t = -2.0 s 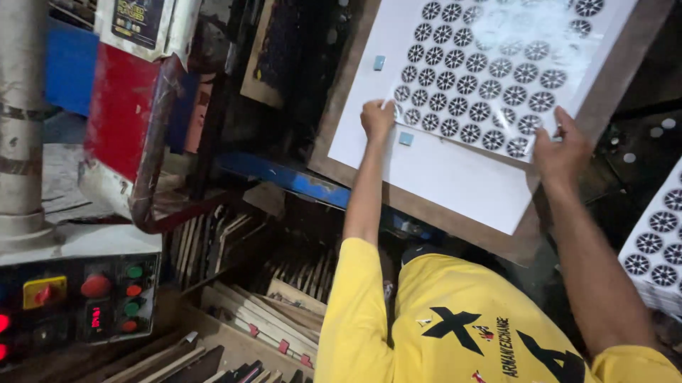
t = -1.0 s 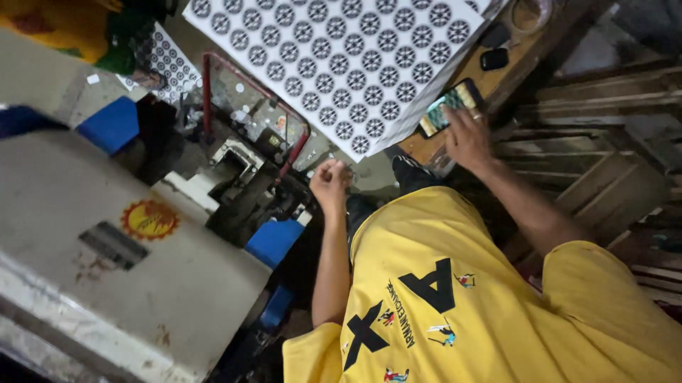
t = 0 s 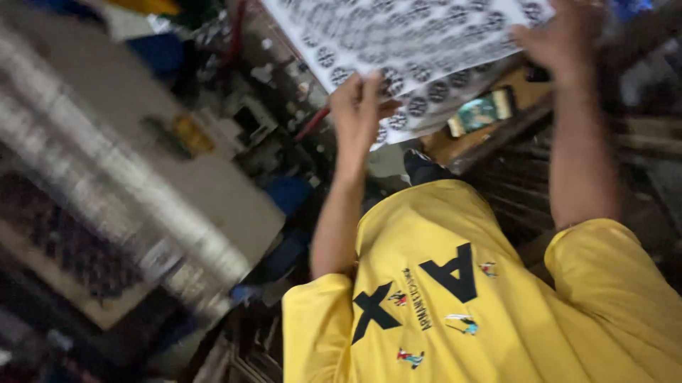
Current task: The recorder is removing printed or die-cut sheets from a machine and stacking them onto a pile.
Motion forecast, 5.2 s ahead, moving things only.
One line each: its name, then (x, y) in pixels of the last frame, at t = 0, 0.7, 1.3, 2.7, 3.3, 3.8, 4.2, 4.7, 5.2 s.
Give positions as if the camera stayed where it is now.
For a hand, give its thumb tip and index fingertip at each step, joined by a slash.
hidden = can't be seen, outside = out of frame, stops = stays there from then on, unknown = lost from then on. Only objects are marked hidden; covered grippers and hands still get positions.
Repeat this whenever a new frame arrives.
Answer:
white sheet printed with black wheels: (410, 32) (199, 121) hidden (154, 176) hidden hidden hidden hidden hidden
white sheet printed with black wheels: (426, 104) (426, 104) (426, 104) (200, 129) (48, 256) stops
white sheet printed with black wheels: hidden hidden hidden (423, 61) (423, 61) (423, 61) (402, 14) (394, 28) (212, 94)
left hand: (369, 82)/(380, 88) (213, 188)/(217, 194) (281, 194)/(286, 190) (237, 186)/(248, 187) (219, 211)/(218, 217) (314, 179)/(316, 170) (370, 133)/(376, 129) (343, 110)/(342, 97) (232, 181)/(245, 183)
right hand: (516, 29)/outside (268, 120)/(257, 106) (368, 122)/(371, 74) (345, 84)/(329, 68) (276, 130)/(261, 128) (385, 117)/(387, 78) (381, 115)/(377, 96) (489, 48)/(503, 13) (325, 60)/(308, 46)

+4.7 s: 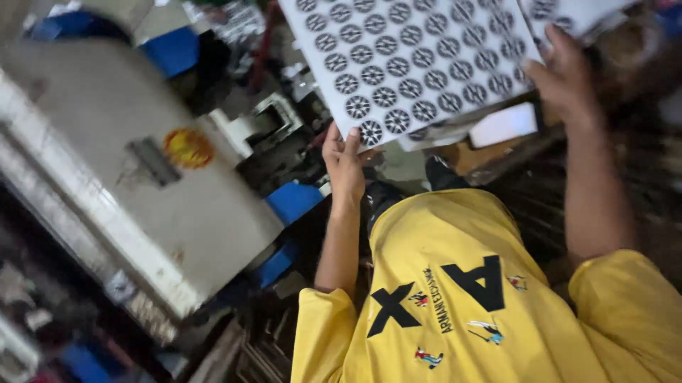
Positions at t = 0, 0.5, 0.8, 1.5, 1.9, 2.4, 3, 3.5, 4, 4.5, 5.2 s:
white sheet printed with black wheels: (410, 48) (232, 107) (206, 126) hidden hidden hidden (150, 138) hidden hidden hidden hidden
white sheet printed with black wheels: (565, 13) (565, 13) (565, 13) (565, 13) (565, 13) outside (203, 75) (190, 129) stops
white sheet printed with black wheels: hidden hidden hidden hidden hidden outside outside outside outside outside (345, 23)
left hand: (355, 128)/(356, 114) (251, 186)/(264, 188) (225, 182)/(232, 184) (288, 187)/(294, 181) (404, 130)/(403, 122) (390, 92)/(392, 80) (237, 170)/(251, 175) (207, 207)/(208, 208) (316, 169)/(320, 162) (390, 109)/(396, 110) (270, 170)/(279, 164)
right hand: (519, 62)/(537, 25) (342, 75)/(327, 59) (285, 120)/(271, 101) (409, 110)/(409, 67) (403, 111)/(396, 84) (537, 33)/(558, 1) (331, 69)/(320, 51) (288, 130)/(272, 108) (402, 115)/(400, 74) (398, 99)/(394, 60) (402, 63)/(386, 52)

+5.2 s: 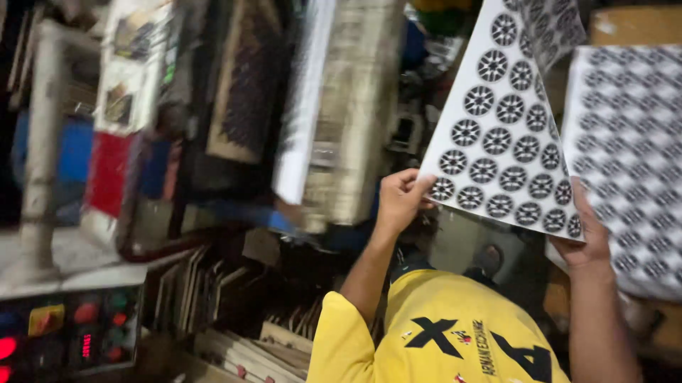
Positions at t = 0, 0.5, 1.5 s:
white sheet printed with black wheels: (506, 128) (431, 79) hidden
left hand: (431, 176)/(434, 177) (334, 142)/(335, 149) (501, 215)/(501, 208)
right hand: (574, 200)/(564, 182) (437, 148)/(444, 126) (519, 221)/(543, 195)

